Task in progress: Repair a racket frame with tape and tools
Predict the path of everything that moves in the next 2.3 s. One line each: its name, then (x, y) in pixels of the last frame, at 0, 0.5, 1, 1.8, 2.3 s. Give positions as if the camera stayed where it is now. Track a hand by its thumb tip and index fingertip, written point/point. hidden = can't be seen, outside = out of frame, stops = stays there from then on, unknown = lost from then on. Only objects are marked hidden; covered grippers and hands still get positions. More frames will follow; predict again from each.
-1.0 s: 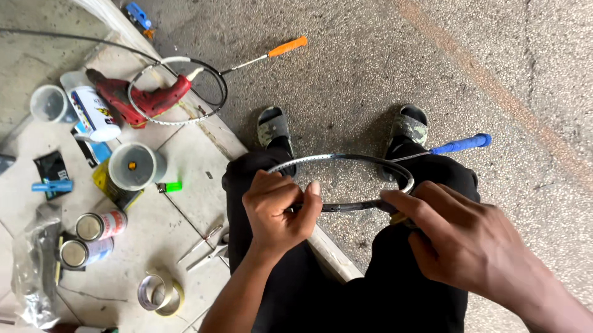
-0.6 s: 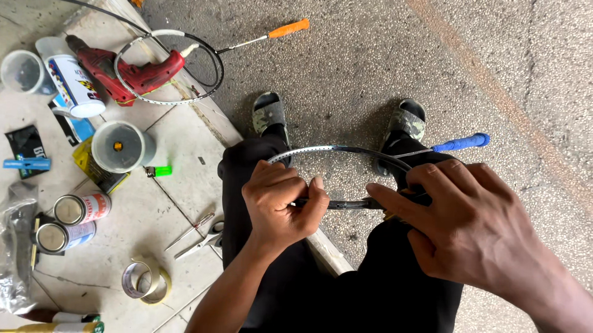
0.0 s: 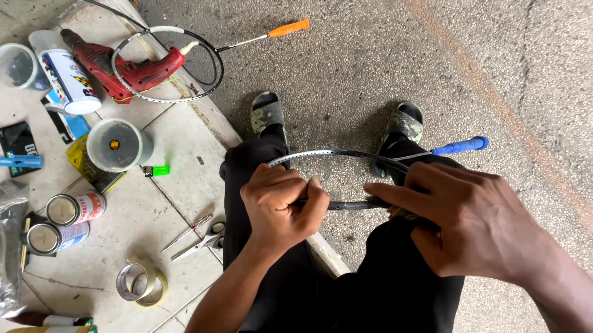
badminton racket with blue grip: (369, 156) (366, 157) (364, 157) (362, 158) (357, 159)
left hand: (310, 179)/(291, 212) (312, 183)/(292, 218) (311, 180)/(290, 214) (315, 182)/(294, 216) (321, 182)/(304, 216)
right hand: (421, 223)/(371, 191) (406, 217)/(368, 195) (416, 221)/(363, 190) (401, 223)/(359, 192) (396, 214)/(365, 192)

